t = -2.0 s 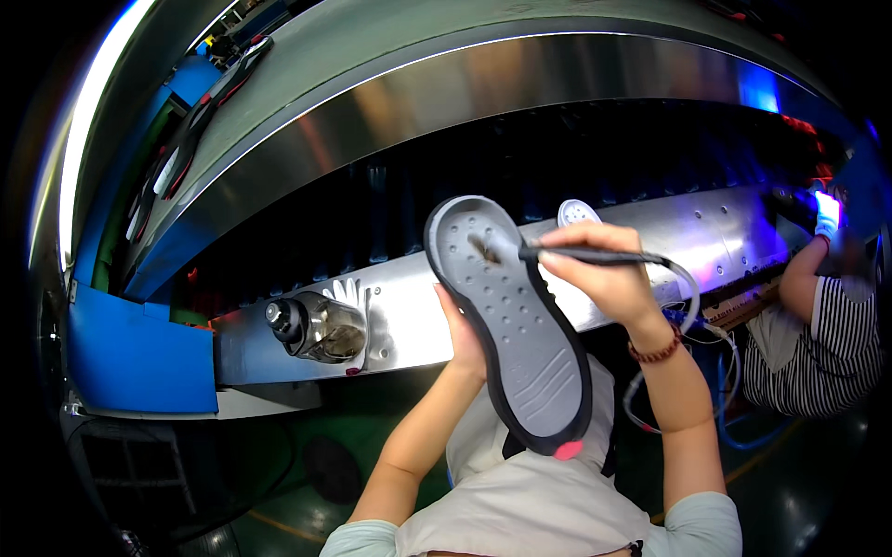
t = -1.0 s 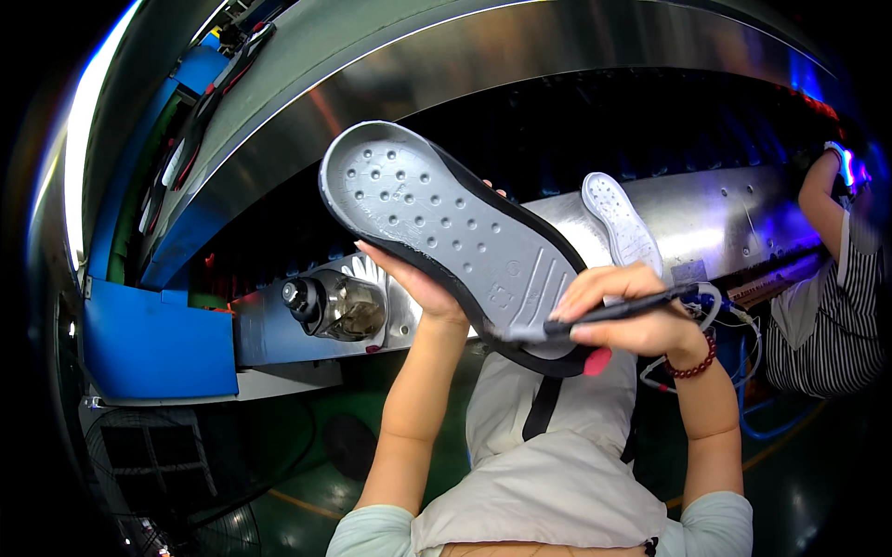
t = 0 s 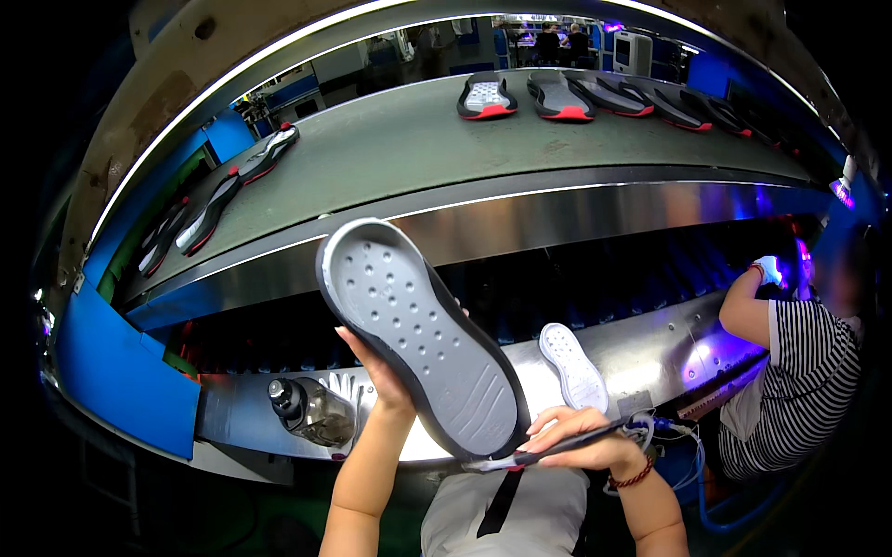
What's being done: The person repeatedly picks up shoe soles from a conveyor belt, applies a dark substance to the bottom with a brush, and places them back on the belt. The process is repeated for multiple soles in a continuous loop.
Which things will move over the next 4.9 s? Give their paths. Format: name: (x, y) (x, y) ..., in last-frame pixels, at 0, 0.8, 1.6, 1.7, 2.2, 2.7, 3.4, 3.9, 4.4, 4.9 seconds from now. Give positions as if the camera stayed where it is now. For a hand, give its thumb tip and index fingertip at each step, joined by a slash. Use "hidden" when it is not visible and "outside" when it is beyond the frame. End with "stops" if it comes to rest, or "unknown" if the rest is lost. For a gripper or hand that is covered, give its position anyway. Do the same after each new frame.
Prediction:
black-handled glue brush with tube: (557, 448) (523, 456) (542, 427) (537, 426) (557, 431) (584, 446) (542, 399) (514, 452) (519, 427) (529, 428)
gray and black shoe sole with red tip: (425, 341) (470, 308) (488, 314) (490, 313) (527, 396) (504, 425) (495, 411) (463, 398) (478, 408) (442, 377)
left hand: (337, 329)/(421, 287) (396, 375)/(448, 344) (404, 361)/(448, 337) (405, 357)/(444, 337) (478, 370)/(514, 380) (450, 401)/(478, 410) (436, 386)/(500, 384) (411, 385)/(467, 374) (409, 391)/(474, 373) (370, 377)/(438, 343)
right hand: (550, 460)/(539, 446) (522, 464)/(518, 445) (535, 435)/(527, 421) (529, 444)/(521, 430) (548, 452)/(536, 442) (569, 457)/(556, 450) (535, 407)/(531, 392) (498, 449)/(496, 439) (502, 441)/(492, 425) (518, 451)/(508, 434)

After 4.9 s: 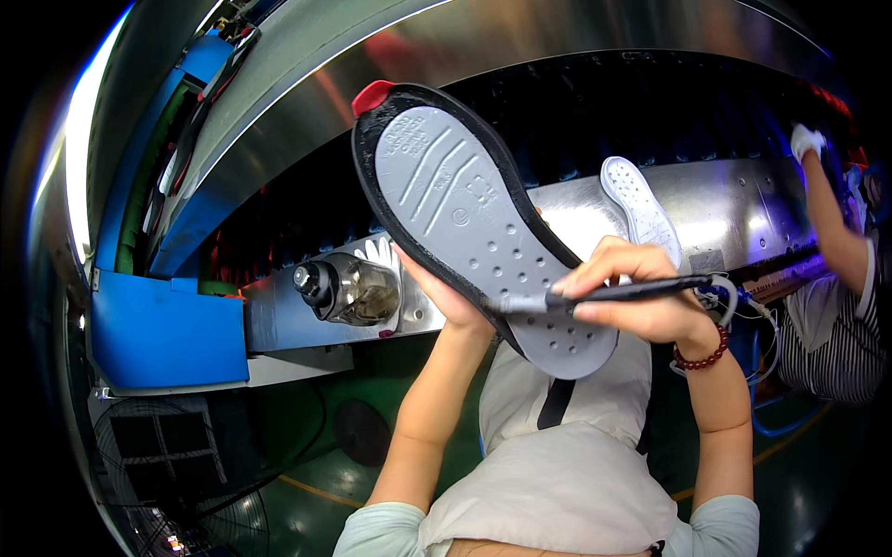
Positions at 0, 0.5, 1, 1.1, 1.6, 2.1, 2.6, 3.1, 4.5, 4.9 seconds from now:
black-handled glue brush with tube: (596, 295) (630, 343) (625, 311) (610, 299) (616, 358) (637, 336) (684, 315) (716, 302) (682, 266) (680, 265)
gray and black shoe sole with red tip: (481, 230) (449, 223) (468, 202) (490, 182) (584, 281) (560, 328) (544, 328) (540, 314) outside outside
left hand: (392, 245)/(471, 188) (352, 235)/(433, 166) (349, 219)/(431, 160) (381, 256)/(466, 202) (534, 264)/(568, 265) (545, 296)/(564, 303) (475, 309)/(506, 305) (441, 322)/(483, 305) (218, 65)/(246, 54) outside/(262, 15)
right hand: (583, 326)/(570, 303) (618, 357)/(608, 339) (631, 326)/(620, 303) (623, 314)/(613, 293) (617, 380)/(604, 366) (639, 363)/(621, 353) (676, 337)/(662, 323) (700, 323)/(688, 310) (696, 263)/(686, 255) (684, 258)/(676, 251)

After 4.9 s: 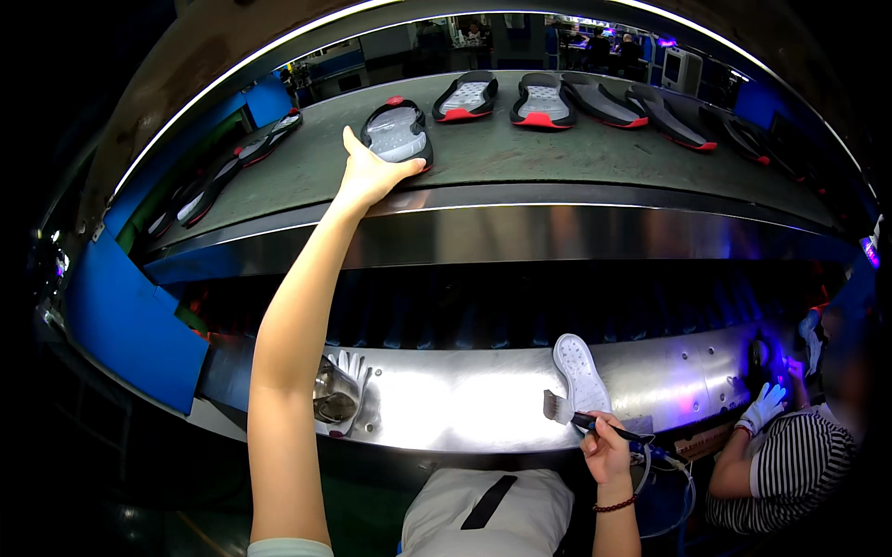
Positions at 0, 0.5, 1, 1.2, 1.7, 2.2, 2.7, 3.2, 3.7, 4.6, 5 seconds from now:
black-handled glue brush with tube: (596, 425) (595, 423) (604, 430) (612, 406) (637, 410) (547, 396) (531, 476) (537, 455) (554, 449) (578, 439) (531, 468)
gray and black shoe sole with red tip: (466, 96) (474, 94) (506, 144) (515, 216) (508, 400) (504, 431) (475, 402) (493, 417) (479, 392) (475, 344) (499, 333)
left hand: (423, 163)/(342, 131) (463, 129)/(468, 107) (496, 151)/(447, 127) (459, 254)/(465, 229) (453, 453)/(484, 422) (448, 391)/(515, 394) (423, 373)/(479, 370) (430, 375)/(490, 367) (399, 352)/(459, 332) (365, 304)/(456, 286) (398, 390)/(455, 352)
right hand: (600, 419)/(594, 414) (600, 421)/(595, 415) (613, 427)/(608, 422) (622, 412)/(621, 400) (643, 417)/(643, 403) (542, 399)/(540, 390) (513, 471)/(511, 461) (527, 458)/(521, 443) (537, 462)/(533, 446) (581, 453)/(575, 435) (538, 476)/(537, 457)

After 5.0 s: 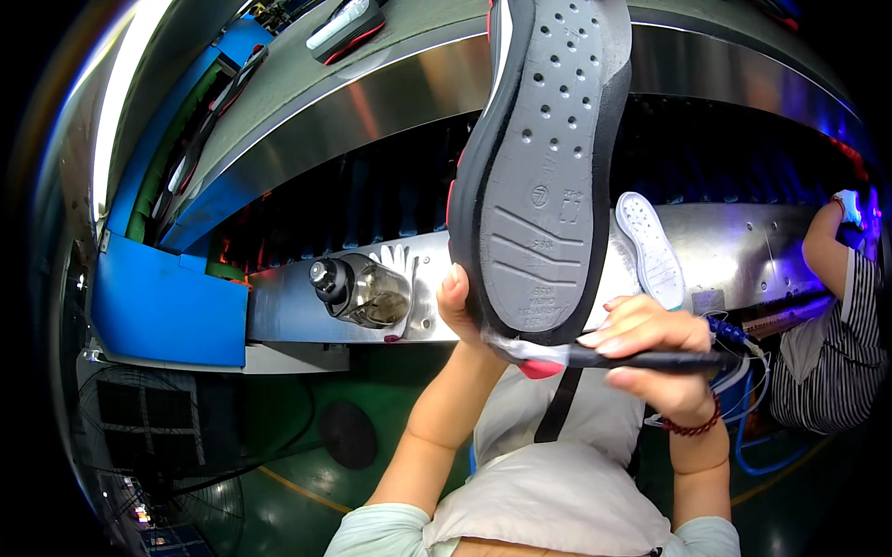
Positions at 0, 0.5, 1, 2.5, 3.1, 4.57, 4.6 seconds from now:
black-handled glue brush with tube: (606, 358) (605, 362) (617, 360) (635, 284) (585, 329) (656, 336) (650, 323)
gray and black shoe sole with red tip: (542, 174) (542, 167) (566, 169) (537, 261) (543, 274) (486, 219) (487, 216)
left hand: (426, 273)/(490, 212) (423, 241)/(488, 195) (430, 219)/(484, 181) (480, 232)/(550, 224) (485, 245)/(561, 241) (385, 208)/(506, 160) (385, 206)/(503, 159)
right hand: (615, 369)/(615, 342) (602, 370)/(599, 349) (604, 380)/(597, 365) (630, 299)/(627, 275) (576, 323)/(577, 312) (634, 373)/(629, 346) (631, 366)/(626, 340)

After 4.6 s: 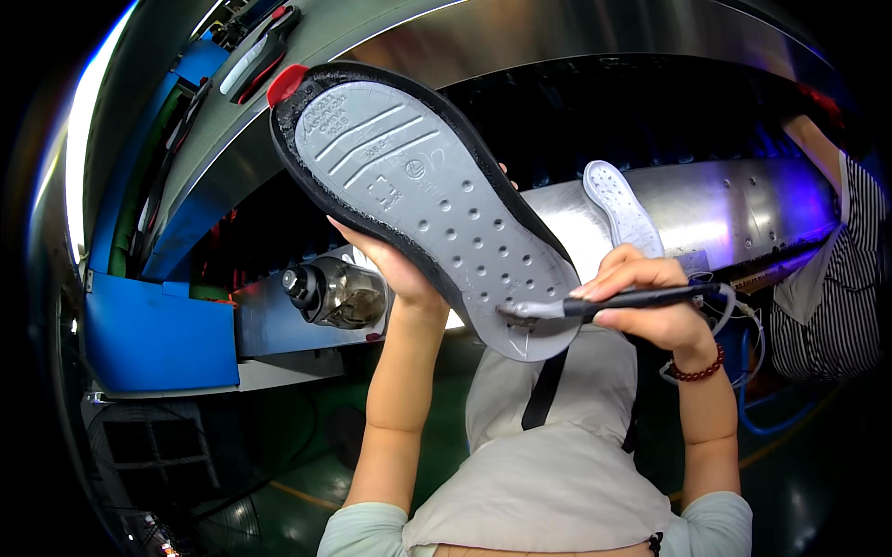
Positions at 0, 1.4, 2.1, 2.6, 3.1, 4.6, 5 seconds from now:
black-handled glue brush with tube: (610, 301) (638, 308) (666, 290) (626, 290) (599, 260) (642, 243) (654, 224)
gray and black shoe sole with red tip: (432, 212) (561, 289) (528, 290) (534, 264) (491, 287) (223, 83) (223, 83)
gray and black shoe sole with red tip: hidden hidden hidden hidden outside outside (357, 28)
left hand: (330, 218)/(443, 150) (526, 267)/(543, 282) (444, 295)/(481, 295) (444, 280)/(489, 280) (453, 300)/(493, 287) outside (357, 142)/(365, 109)
right hand: (596, 346)/(587, 321) (626, 342)/(605, 329) (651, 315)/(641, 302) (616, 312)/(597, 289) (593, 269)/(586, 257) (644, 241)/(642, 234) (662, 225)/(657, 217)

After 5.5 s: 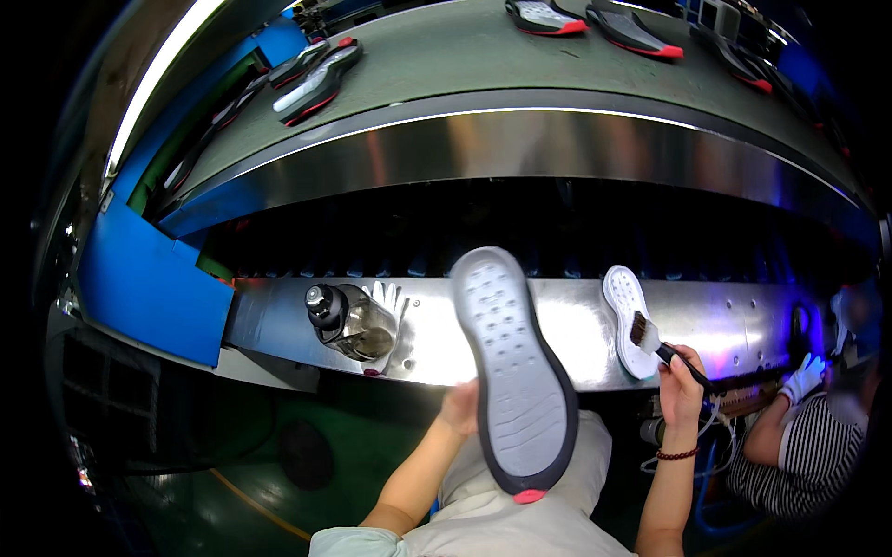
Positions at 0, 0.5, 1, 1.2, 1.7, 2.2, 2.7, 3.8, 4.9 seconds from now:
black-handled glue brush with tube: (669, 354) (584, 326) (567, 431) (593, 352) (584, 370) (609, 368) (600, 422) (590, 397) (584, 413)
gray and black shoe sole with red tip: (514, 373) (531, 369) (502, 347) (527, 370) (535, 371) (515, 339) (502, 323) (523, 261) (557, 260)
left hand: (458, 381)/(511, 354) (471, 317)/(544, 312) (447, 305)/(502, 297) (467, 314)/(525, 308) (465, 315)/(532, 301) (426, 300)/(496, 267) (416, 285)/(502, 251) (415, 345)/(501, 287) (466, 283)/(524, 271)
right hand: (673, 360)/(675, 345) (579, 326)/(577, 316) (547, 427)/(545, 415) (578, 360)/(575, 346) (572, 383)/(566, 366) (584, 388)/(582, 367) (591, 434)/(587, 421) (597, 409)/(597, 391) (577, 433)/(572, 417)

